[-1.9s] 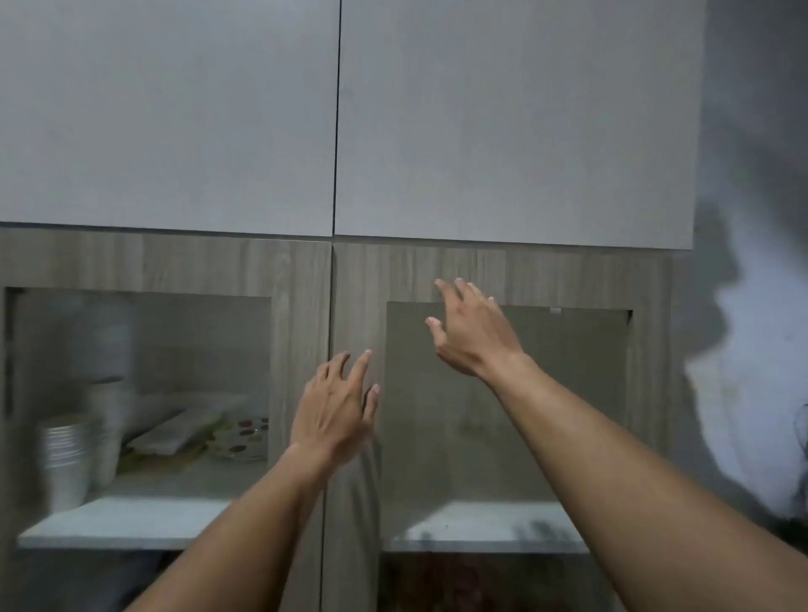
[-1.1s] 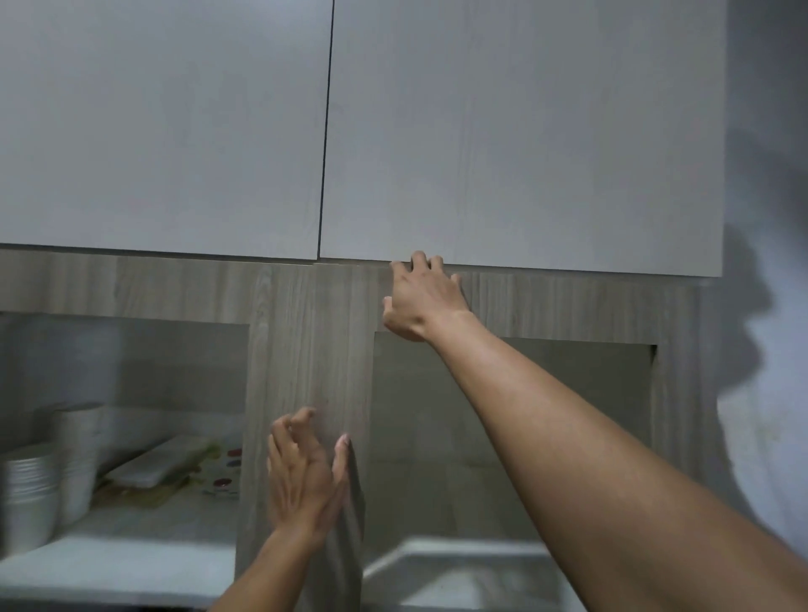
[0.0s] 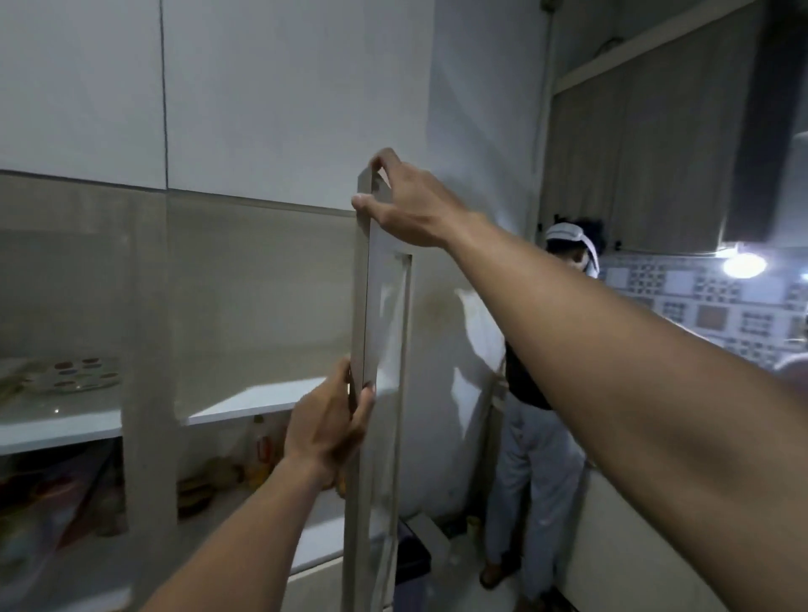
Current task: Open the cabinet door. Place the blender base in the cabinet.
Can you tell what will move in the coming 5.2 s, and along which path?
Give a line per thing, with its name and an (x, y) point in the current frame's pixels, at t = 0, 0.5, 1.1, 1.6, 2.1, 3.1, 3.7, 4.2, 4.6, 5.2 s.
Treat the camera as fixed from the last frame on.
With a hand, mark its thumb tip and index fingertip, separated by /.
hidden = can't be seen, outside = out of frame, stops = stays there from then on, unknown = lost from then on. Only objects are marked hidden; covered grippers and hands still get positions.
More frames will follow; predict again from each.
wood-framed glass cabinet door: (381, 423) (496, 426) (530, 400) (548, 403) (505, 394) stops
left hand: (370, 383)/(360, 375) (581, 413)/(534, 346) (653, 399)/(605, 340) (589, 354)/(551, 320) (377, 365)/(352, 333) outside outside outside outside outside
right hand: (356, 197)/(372, 175) (587, 218)/(579, 191) (675, 249)/(660, 209) (619, 256)/(610, 230) (424, 317)/(418, 292) outside outside outside outside outside

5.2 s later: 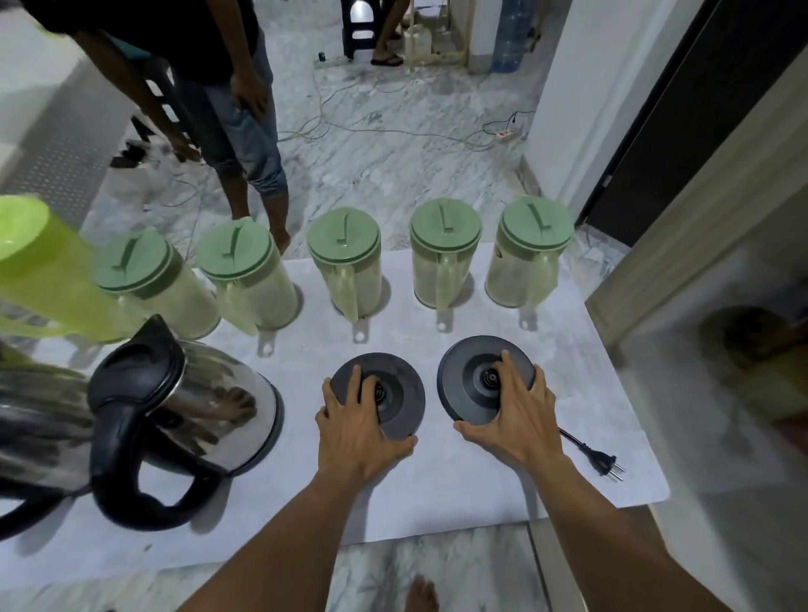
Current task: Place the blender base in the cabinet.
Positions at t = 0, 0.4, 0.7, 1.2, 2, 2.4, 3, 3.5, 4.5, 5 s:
round black kettle base: (377, 395) (380, 386) (402, 368) (498, 378) hidden hidden hidden hidden hidden hidden
round black kettle base with cord: (486, 380) (507, 380) (568, 388) outside hidden hidden hidden hidden hidden hidden
left hand: (415, 440)/(374, 381) (418, 438)/(377, 376) (439, 444)/(401, 355) outside/(488, 361) unknown
right hand: (457, 427)/(493, 366) (473, 429)/(519, 361) (519, 444)/(586, 363) outside unknown

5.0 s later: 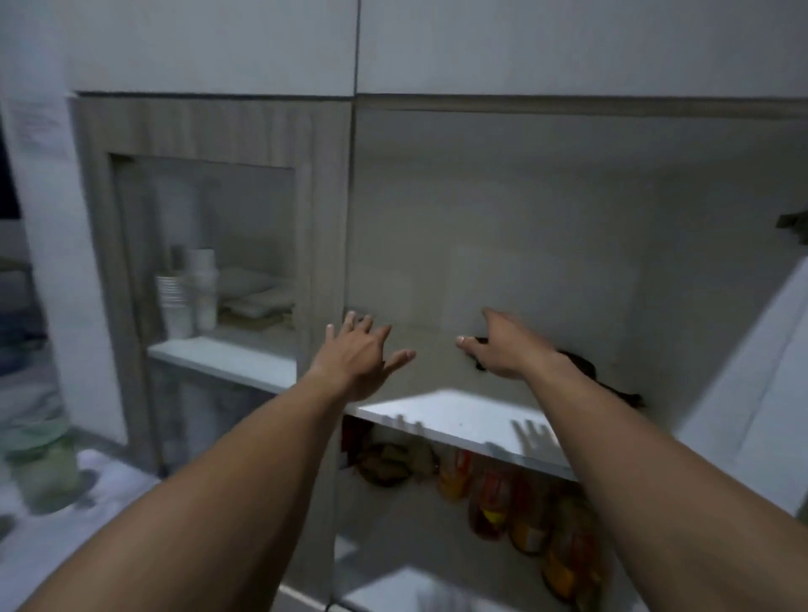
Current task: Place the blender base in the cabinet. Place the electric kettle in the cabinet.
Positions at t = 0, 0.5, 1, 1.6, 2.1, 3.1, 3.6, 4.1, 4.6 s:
steel electric kettle with steel lid: hidden hidden hidden hidden hidden outside outside (119, 521) (417, 413)
steel electric kettle with black lid: outside outside outside outside outside outside outside (352, 608) (614, 493)
left hand: (412, 350)/(388, 319) (22, 422)/outside outside unknown
right hand: (454, 335)/(483, 312) (115, 382)/(175, 330) outside outside outside outside outside (382, 554)/outside (649, 437)/(652, 460)

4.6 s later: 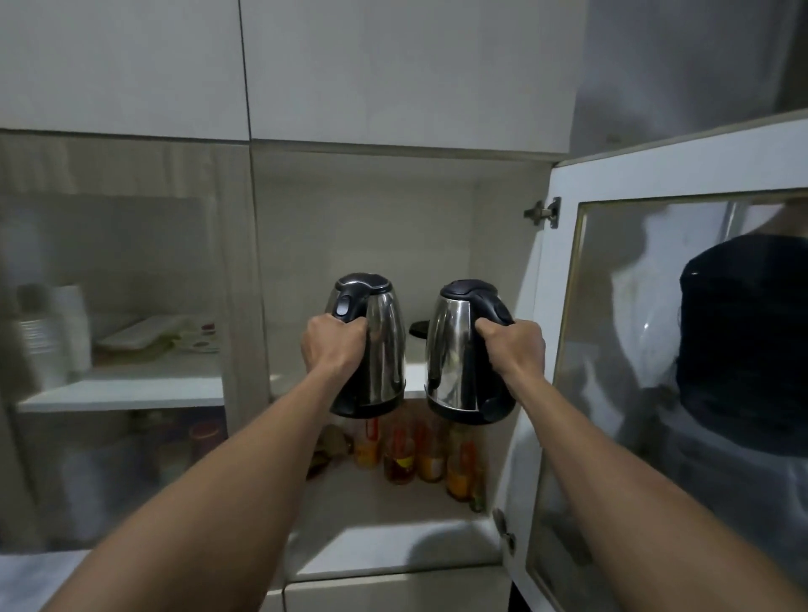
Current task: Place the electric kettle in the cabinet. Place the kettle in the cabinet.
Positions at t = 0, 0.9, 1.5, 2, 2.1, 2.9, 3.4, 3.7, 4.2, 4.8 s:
steel electric kettle with steel lid: (365, 344) (374, 285) (386, 287) (386, 292) (386, 292) (385, 295) stops
steel electric kettle with black lid: (468, 351) (445, 287) (437, 291) (437, 294) stops
left hand: (362, 320)/(359, 338) (372, 272)/(370, 280) (387, 274)/(379, 282) (386, 278)/(380, 284) (387, 278)/(380, 285) (399, 273)/(401, 285) (406, 277)/(385, 283) (402, 258)/(389, 257) (361, 261)/(346, 250) (93, 387)/(59, 372)
right hand: (478, 321)/(483, 335) (447, 270)/(451, 279) (440, 275)/(445, 283) (439, 277)/(443, 286) (439, 278)/(443, 286) (438, 278)/(448, 284) (440, 274)/(461, 264) (434, 262)/(450, 249) (382, 261)/(397, 251) (169, 354)/(194, 309)

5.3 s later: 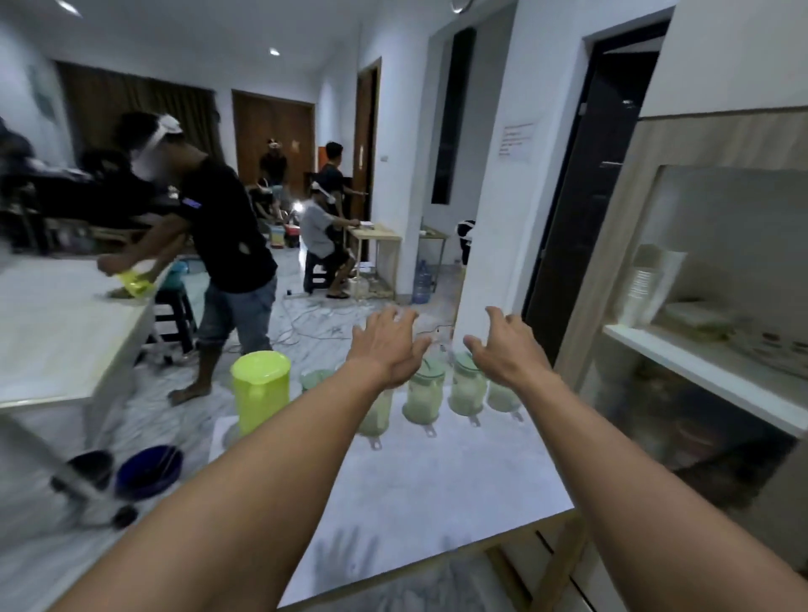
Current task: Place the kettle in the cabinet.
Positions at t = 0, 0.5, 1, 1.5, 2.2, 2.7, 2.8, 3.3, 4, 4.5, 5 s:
large lime-yellow pitcher: (261, 389) (261, 389) (262, 387) (256, 390) (295, 331) (454, 317) (501, 322) outside outside outside outside
small pitcher with green lid: (316, 384) (316, 384) (320, 390) (317, 390) (375, 352) (594, 376) (672, 398) outside outside outside outside
left hand: (428, 334)/(413, 314) (282, 377)/(266, 359) (276, 398)/(257, 402) (255, 385)/(261, 399) (289, 313)/(286, 333) (459, 282)/(451, 305) (508, 286)/(498, 313) outside outside outside outside
right hand: (467, 335)/(490, 314) (332, 377)/(348, 359) (308, 412)/(326, 408) (308, 405)/(310, 410) (369, 353)/(368, 362) (599, 362)/(595, 374) (679, 376)/(677, 391) outside outside outside outside

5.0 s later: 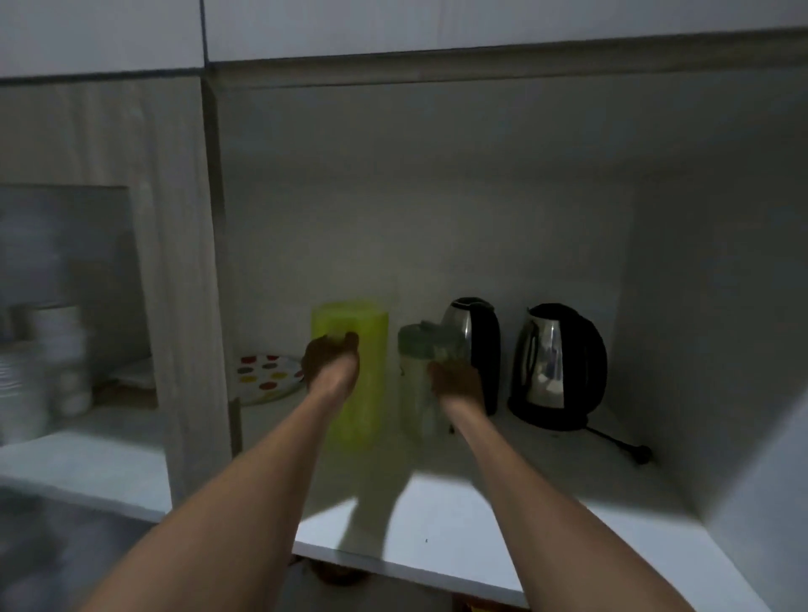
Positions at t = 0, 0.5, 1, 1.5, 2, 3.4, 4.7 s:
large lime-yellow pitcher: (351, 372) (345, 359) (338, 355) (338, 355) (338, 355) hidden hidden
small pitcher with green lid: (429, 379) (408, 369) (403, 370) (403, 370) (403, 370) hidden hidden
left hand: (350, 331)/(348, 356) (344, 330)/(342, 351) (361, 331)/(306, 329) (361, 352)/(339, 331) outside unknown
right hand: (429, 363)/(426, 380) (400, 370)/(411, 376) (394, 365)/(437, 351) (394, 359)/(424, 343) (84, 418)/(173, 342) unknown

